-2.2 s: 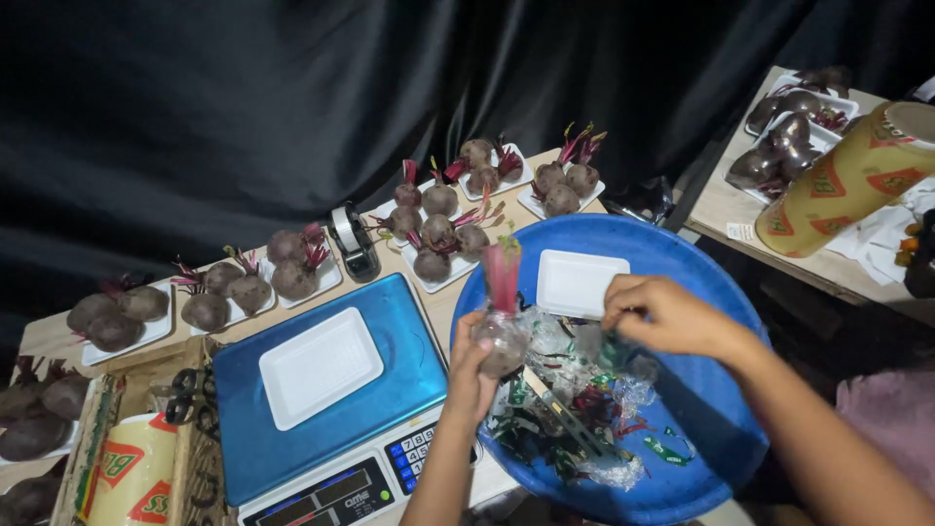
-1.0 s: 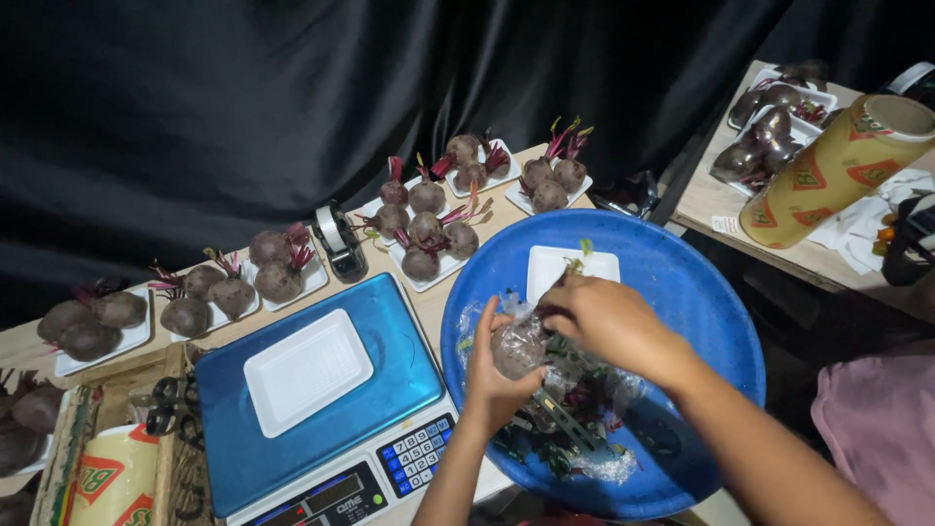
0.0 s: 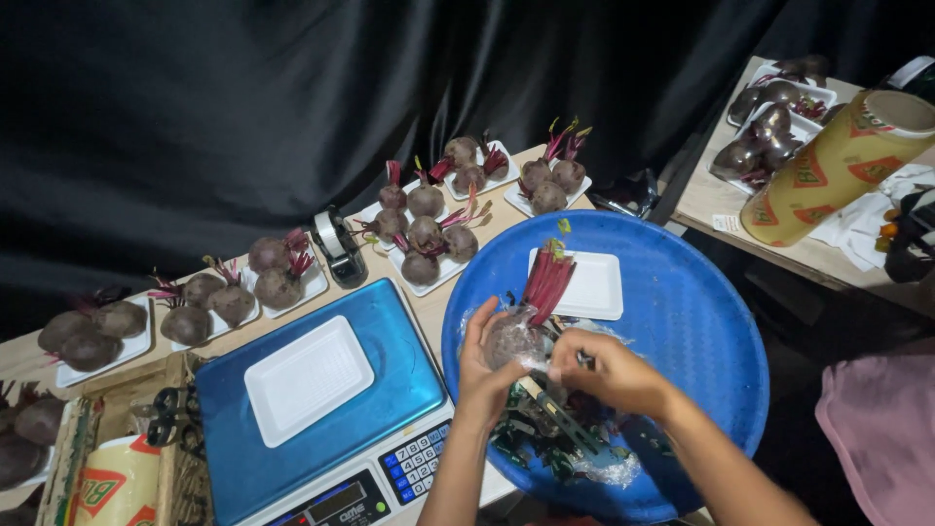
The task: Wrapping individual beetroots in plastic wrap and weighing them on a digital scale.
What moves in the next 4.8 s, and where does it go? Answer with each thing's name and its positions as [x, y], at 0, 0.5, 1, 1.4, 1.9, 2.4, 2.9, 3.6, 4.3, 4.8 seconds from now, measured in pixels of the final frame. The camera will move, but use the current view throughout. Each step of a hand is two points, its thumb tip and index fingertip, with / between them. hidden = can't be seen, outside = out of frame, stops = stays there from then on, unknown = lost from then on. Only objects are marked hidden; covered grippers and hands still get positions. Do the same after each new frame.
beetroot with long red stalks: [516, 343] [541, 336] [567, 330] [556, 343] [531, 332] [501, 319] [473, 330] [499, 336] [514, 346] [522, 361]
piece of clear plastic wrap: [524, 345] [553, 334] [541, 320] [547, 323] [559, 317] [552, 327] [574, 361] [572, 346] hidden hidden
small knife with teal handle: [564, 419] [564, 419] [564, 419] [564, 419] [564, 419] [564, 419] [564, 419] [556, 414] [598, 358] [594, 347]
left hand: [534, 363]/[494, 301] [559, 345]/[526, 312] [512, 320]/[512, 328] [534, 339]/[529, 343] [543, 344]/[520, 316] [471, 314]/[497, 309] [448, 315]/[482, 307] [509, 347]/[484, 321] [515, 359]/[512, 327] [520, 374]/[519, 333]
right hand: [549, 373]/[561, 371] [545, 352]/[567, 312] [558, 357]/[563, 321] [547, 376]/[570, 306] [557, 347]/[562, 310] [575, 349]/[572, 350] [608, 391]/[592, 375] [541, 443]/[549, 399] [593, 380]/[561, 345] [573, 363]/[555, 305]

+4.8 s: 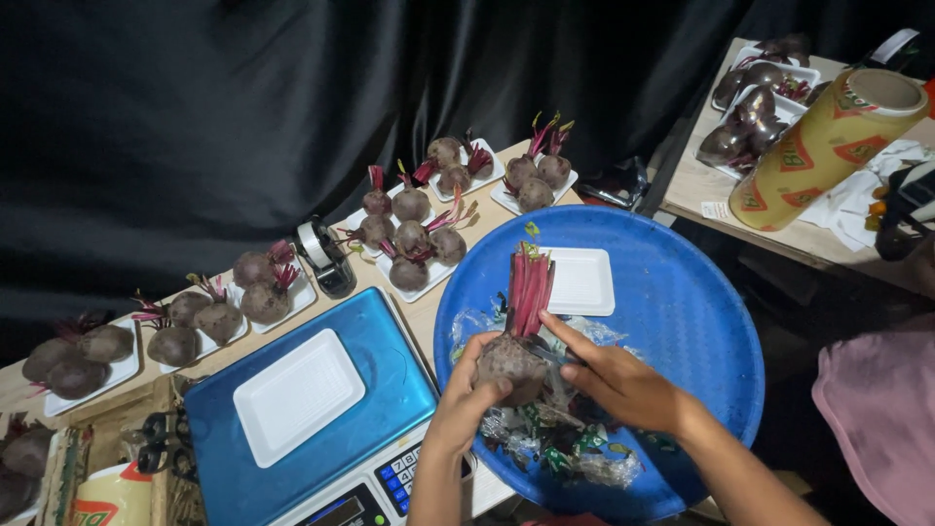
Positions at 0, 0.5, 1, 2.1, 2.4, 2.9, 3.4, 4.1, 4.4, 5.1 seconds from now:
beetroot with long red stalks: [513, 368] [515, 367] [509, 369] [493, 377] [491, 374] [500, 377] [489, 371] [504, 374] [502, 375] [492, 363]
small knife with teal handle: [573, 367] [583, 370] [587, 368] [587, 370] [593, 377] [589, 369] [591, 371] [578, 372] [579, 371] [592, 369]
left hand: [511, 382]/[509, 338] [504, 369]/[518, 338] [477, 351]/[520, 341] [470, 350]/[518, 345] [470, 351]/[492, 336] [479, 358]/[500, 341] [461, 347]/[489, 333] [489, 364]/[496, 340] [495, 376]/[490, 341] [458, 345]/[481, 329]
right hand: [564, 368]/[544, 309] [575, 374]/[548, 339] [574, 374]/[554, 306] [558, 375]/[561, 287] [570, 383]/[550, 310] [558, 367]/[526, 347] [585, 386]/[547, 358] [548, 378]/[528, 336] [552, 370]/[524, 320] [575, 357]/[547, 327]

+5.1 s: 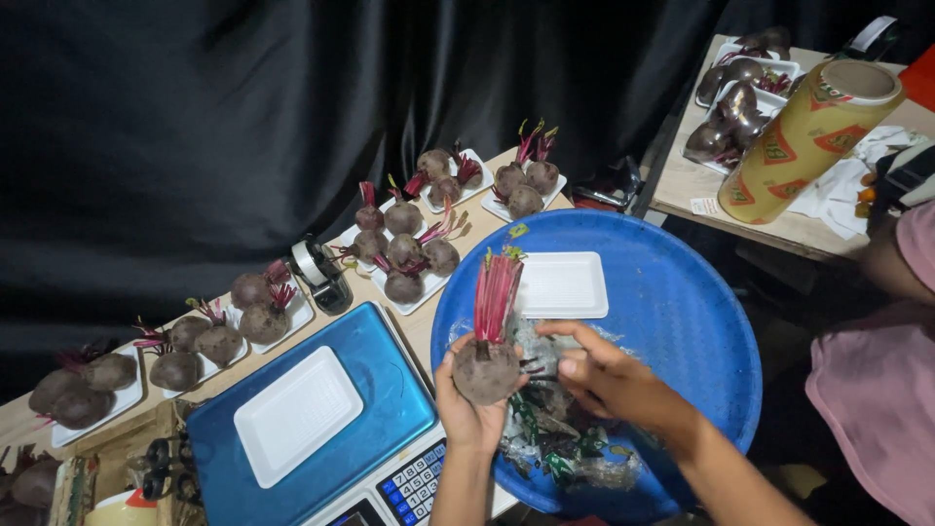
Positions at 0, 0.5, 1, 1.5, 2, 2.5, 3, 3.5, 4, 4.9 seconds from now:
beetroot with long red stalks: [486, 371] [495, 378] [492, 369] [490, 384] [498, 384] [491, 380] [498, 382] [505, 397] [498, 399] [497, 377]
small knife with teal handle: [567, 374] [554, 386] [567, 382] [556, 377] [552, 371] [565, 362] [570, 383] [554, 385] [570, 379] [558, 394]
left hand: [451, 355]/[474, 337] [464, 362]/[483, 341] [460, 351]/[499, 334] [464, 356]/[489, 348] [475, 361]/[490, 354] [473, 366]/[483, 344] [470, 356]/[488, 334] [498, 363]/[502, 343] [487, 360]/[497, 343] [499, 350]/[492, 328]
right hand: [564, 361]/[536, 333] [541, 391]/[505, 350] [557, 386]/[539, 317] [537, 381]/[520, 317] [527, 369]/[508, 316] [558, 356]/[517, 312] [558, 386]/[534, 329] [532, 389]/[502, 361] [562, 382]/[541, 329] [544, 405]/[526, 343]

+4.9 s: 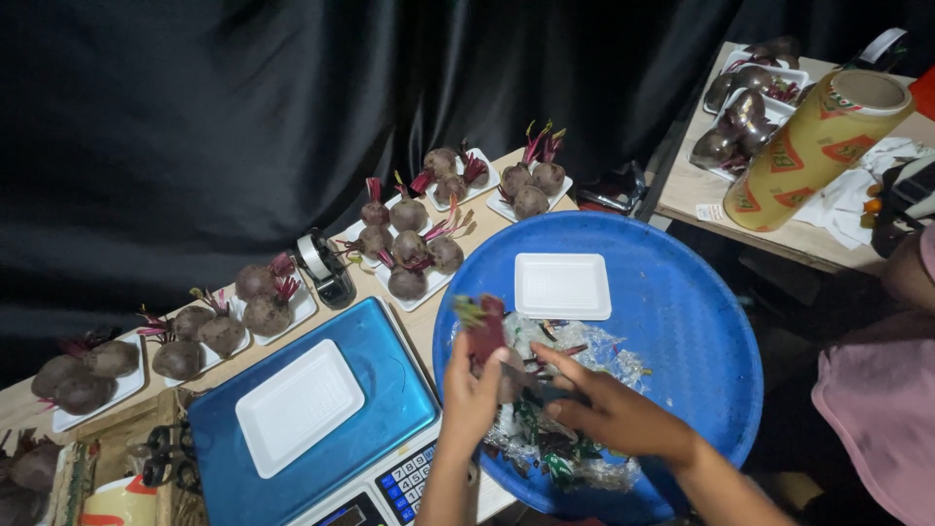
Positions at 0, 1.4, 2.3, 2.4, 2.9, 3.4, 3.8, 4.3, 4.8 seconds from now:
small knife with teal handle: [562, 394] hidden [561, 425] [560, 425] [563, 424] [563, 419] [560, 421] [557, 420] [576, 417]
left hand: [503, 349]/[497, 327] [501, 346]/[497, 323] [507, 345]/[489, 319] [506, 346]/[486, 315] [509, 345]/[487, 319] [516, 343]/[485, 319] [515, 343]/[487, 320] [521, 350]/[495, 319] [530, 358]/[506, 322]
right hand: [548, 404]/[531, 343] [496, 525]/[481, 497] [519, 358]/[502, 311] [517, 358]/[499, 312] [525, 357]/[506, 315] [528, 350]/[505, 315] [526, 351]/[505, 318] [527, 345]/[507, 324] [531, 334]/[527, 342]

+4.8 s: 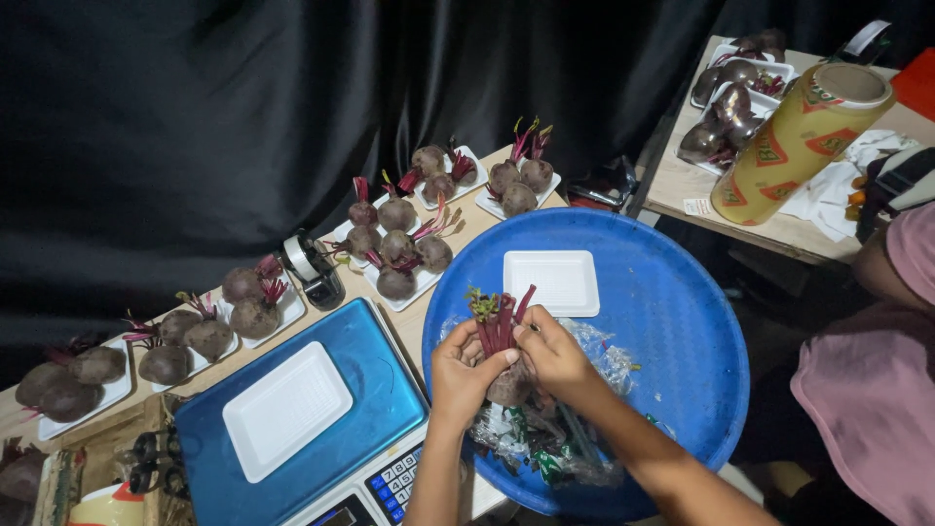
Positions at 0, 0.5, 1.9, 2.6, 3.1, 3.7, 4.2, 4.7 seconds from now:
beetroot with long red stalks: [507, 381] [497, 374] [493, 391] [495, 387] [493, 413] [494, 432] [507, 430] [504, 413]
small knife with teal handle: [567, 412] [576, 405] [566, 362] [556, 357] [562, 363] [578, 372] [586, 371] [574, 372]
left hand: [521, 354]/[497, 318] [511, 347]/[486, 312] [514, 354]/[514, 313] [517, 353]/[519, 336] [505, 370]/[519, 343] [492, 382]/[524, 379] [518, 394]/[531, 330] [512, 371]/[520, 347]
right hand: [522, 330]/[517, 338] [527, 354]/[504, 319] [533, 363]/[509, 314] [521, 352]/[506, 320] [534, 375]/[511, 342] [567, 385]/[521, 342] [575, 382]/[529, 333] [561, 381]/[525, 334]

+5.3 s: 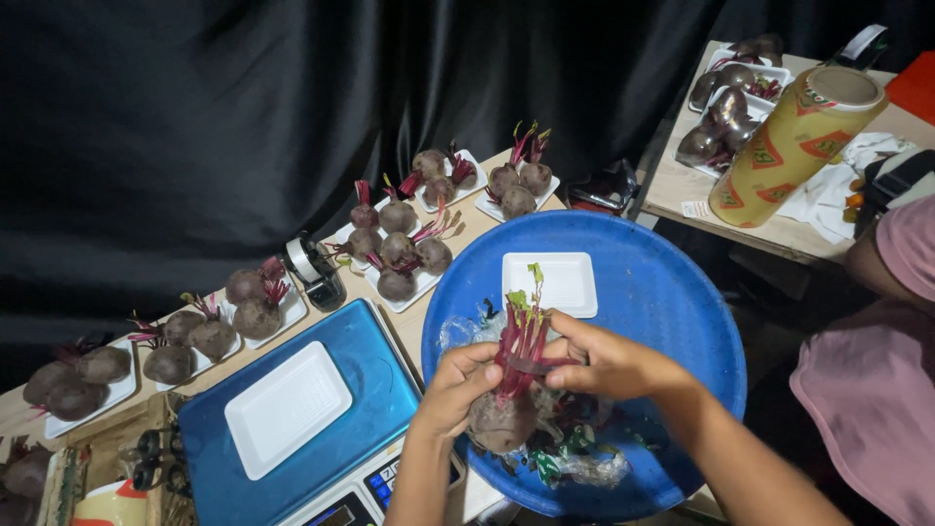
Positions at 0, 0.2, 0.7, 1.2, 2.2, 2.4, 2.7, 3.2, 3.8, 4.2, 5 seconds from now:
beetroot with long red stalks: [501, 416] [499, 424] [500, 411] [487, 378] [501, 365] [503, 365] [508, 383] [492, 392] [490, 396] [488, 408] [490, 383]
small knife with teal handle: [561, 371] [567, 374] [579, 373] [572, 360] [577, 370] [589, 382] [589, 386] [572, 368] [561, 365] [560, 370] [571, 364]
left hand: [503, 370]/[522, 354] [496, 369]/[524, 362] [501, 366]/[514, 345] [518, 358]/[499, 327] [524, 343]/[495, 323] [499, 335]/[482, 316] [480, 324]/[493, 319] [500, 348]/[505, 336] [506, 356]/[509, 335] [492, 364]/[512, 343] [501, 352]/[494, 323]
right hand: [548, 382]/[515, 336] [558, 381]/[518, 335] [573, 384]/[533, 326] [557, 363]/[524, 319] [534, 318]/[528, 296] [540, 318]/[533, 292] [538, 338]/[513, 301] [538, 355]/[513, 308] [531, 357]/[507, 330] [534, 366]/[507, 341] [548, 359]/[517, 307]

